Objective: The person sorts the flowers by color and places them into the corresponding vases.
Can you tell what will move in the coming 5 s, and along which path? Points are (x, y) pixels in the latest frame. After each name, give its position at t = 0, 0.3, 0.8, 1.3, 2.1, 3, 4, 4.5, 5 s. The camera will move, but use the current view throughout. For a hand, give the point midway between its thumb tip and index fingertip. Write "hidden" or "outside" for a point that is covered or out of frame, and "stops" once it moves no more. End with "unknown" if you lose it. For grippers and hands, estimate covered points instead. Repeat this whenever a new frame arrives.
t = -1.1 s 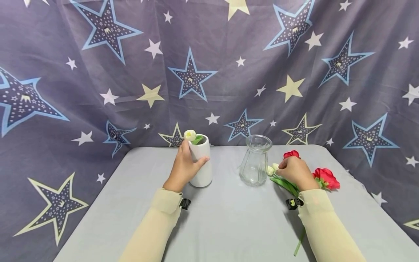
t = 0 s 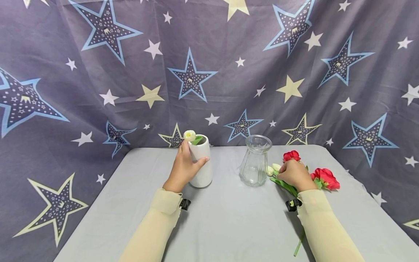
white tulip with green leaves: (285, 183) (285, 183) (286, 185) (287, 186) (288, 186) (289, 184) (290, 178) (291, 174) (290, 172)
white tulip with green leaves: (284, 185) (284, 185) (284, 185) (284, 185) (285, 185) (287, 183) (290, 182) (290, 175) (291, 177)
right hand: (273, 176) (274, 177) (274, 178) (276, 180) (276, 176) (283, 171) (281, 163) (282, 156) (281, 153)

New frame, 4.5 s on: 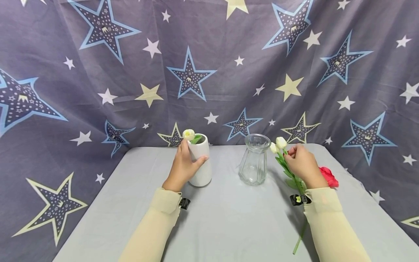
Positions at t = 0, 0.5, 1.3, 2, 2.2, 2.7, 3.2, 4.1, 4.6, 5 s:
white tulip with green leaves: (290, 172) (289, 171) (287, 174) (287, 174) (286, 174) (285, 173) (283, 167) (285, 159) (285, 155) (285, 153)
white tulip with green leaves: (289, 174) (290, 176) (291, 176) (291, 176) (289, 179) (285, 183) stops
right hand: (281, 154) (280, 152) (279, 154) (282, 155) (280, 153) (282, 153) (285, 147) (282, 139) (285, 134) (287, 133)

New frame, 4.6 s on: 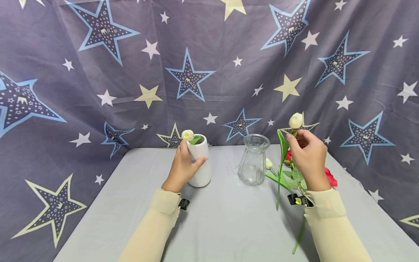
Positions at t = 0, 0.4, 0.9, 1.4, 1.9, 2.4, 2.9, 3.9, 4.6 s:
white tulip with green leaves: (283, 154) (283, 153) (285, 154) (281, 154) (277, 152) (270, 147) (266, 142) (259, 135) (255, 128)
right hand: (283, 134) (286, 133) (287, 139) (283, 139) (280, 137) (275, 132) (272, 128) (267, 125) (263, 120)

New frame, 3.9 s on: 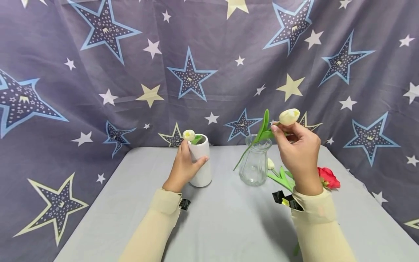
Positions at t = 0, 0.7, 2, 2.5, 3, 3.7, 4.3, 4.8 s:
white tulip with green leaves: (261, 135) (257, 128) (257, 122) (258, 116) (257, 115) (251, 117) (245, 119) (242, 120)
right hand: (269, 125) (266, 120) (273, 118) (274, 113) (275, 113) (265, 118) (257, 119) (254, 120)

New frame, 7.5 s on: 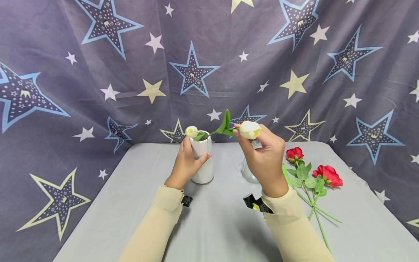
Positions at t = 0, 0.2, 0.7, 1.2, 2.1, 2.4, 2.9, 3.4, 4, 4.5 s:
white tulip with green leaves: (225, 129) (222, 130) (219, 132) (216, 132) (212, 126) (210, 125) (208, 127) (205, 129) (202, 132) (199, 133)
right hand: (230, 129) (227, 131) (223, 132) (221, 133) (214, 124) (213, 125) (209, 125) (206, 130) (201, 130) (197, 132)

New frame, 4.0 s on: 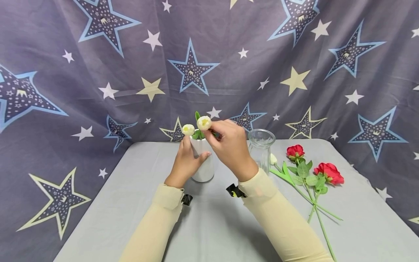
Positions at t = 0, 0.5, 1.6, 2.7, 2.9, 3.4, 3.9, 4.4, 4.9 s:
white tulip with green leaves: (201, 130) (198, 131) (195, 132) (189, 130) (190, 131) stops
right hand: (200, 129) (196, 130) (191, 133) (187, 138) (190, 139) (193, 141) (197, 145) (214, 154) (237, 156)

